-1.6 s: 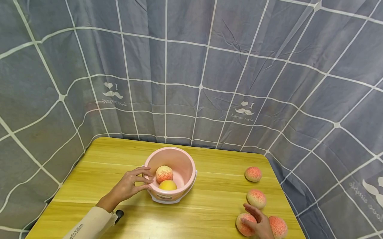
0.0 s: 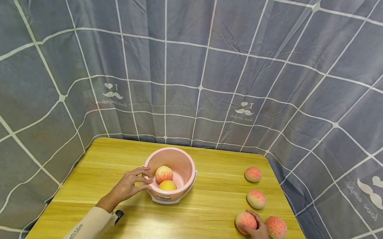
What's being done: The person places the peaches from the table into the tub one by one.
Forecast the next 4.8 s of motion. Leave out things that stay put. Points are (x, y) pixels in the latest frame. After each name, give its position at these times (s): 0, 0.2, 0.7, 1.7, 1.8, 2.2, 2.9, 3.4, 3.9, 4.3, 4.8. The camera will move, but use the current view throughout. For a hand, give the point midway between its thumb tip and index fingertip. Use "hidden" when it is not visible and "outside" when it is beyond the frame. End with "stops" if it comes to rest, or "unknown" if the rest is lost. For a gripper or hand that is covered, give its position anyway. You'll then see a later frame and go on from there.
pink and yellow peach: (245, 223) (245, 223) (241, 220) (231, 211) (230, 211) (225, 205) (218, 195) (216, 188) (211, 178) (206, 172) (201, 167)
right hand: (241, 217) (241, 217) (237, 213) (227, 204) (227, 203) (222, 199) (215, 189) (212, 183) (208, 173) (202, 168) (197, 163)

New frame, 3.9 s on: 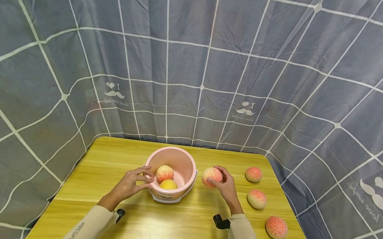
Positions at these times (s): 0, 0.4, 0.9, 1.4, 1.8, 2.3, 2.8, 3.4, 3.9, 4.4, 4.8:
pink and yellow peach: (212, 177) (207, 171) (202, 166) (196, 161) (191, 158) (187, 156) (186, 156) (180, 172) stops
right hand: (208, 173) (203, 167) (198, 162) (193, 158) (187, 155) (183, 153) (182, 153) (185, 153) (190, 154) (197, 153) (202, 154)

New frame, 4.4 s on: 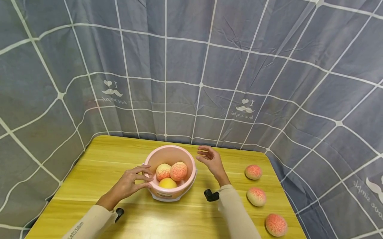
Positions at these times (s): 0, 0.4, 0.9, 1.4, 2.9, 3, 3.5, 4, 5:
right hand: (196, 153) (201, 154) (209, 157) (216, 162) (231, 178) (233, 179) (241, 184) (249, 187) (262, 196)

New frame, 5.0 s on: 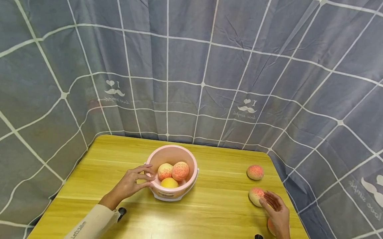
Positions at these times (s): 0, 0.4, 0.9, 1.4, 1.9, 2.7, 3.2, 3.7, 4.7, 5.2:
reddish pink peach: (273, 226) (273, 226) (273, 226) (273, 226) (277, 225) (278, 225) (276, 224) (268, 221) (251, 215) (242, 209)
right hand: (264, 196) (270, 200) (275, 205) (276, 209) (275, 217) (275, 219) (272, 214) (265, 212) (250, 208) (240, 203)

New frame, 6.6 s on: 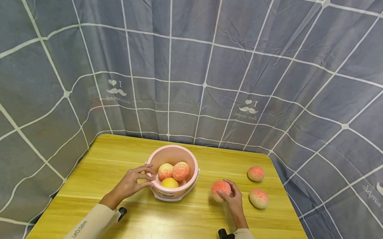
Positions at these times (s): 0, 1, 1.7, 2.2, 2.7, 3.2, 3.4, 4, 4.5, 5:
reddish pink peach: (221, 191) (215, 176) (210, 170) (205, 166) (199, 163) (192, 160) (188, 159) (178, 158) (173, 159) (168, 160)
right hand: (219, 186) (213, 171) (207, 165) (202, 161) (195, 157) (187, 154) (182, 153) (173, 153) (168, 154) (162, 155)

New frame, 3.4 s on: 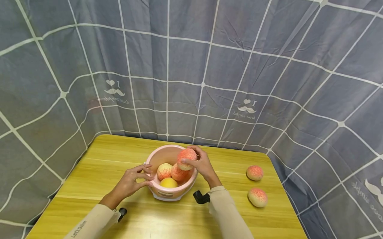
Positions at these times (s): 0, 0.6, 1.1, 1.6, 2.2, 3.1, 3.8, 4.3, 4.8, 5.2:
reddish pink peach: (187, 159) (177, 158) (172, 159) (167, 160) (162, 171) stops
right hand: (181, 153) (171, 153) (167, 154) (161, 155) (164, 152) (173, 152) (181, 153) (188, 154) (194, 154) (197, 157)

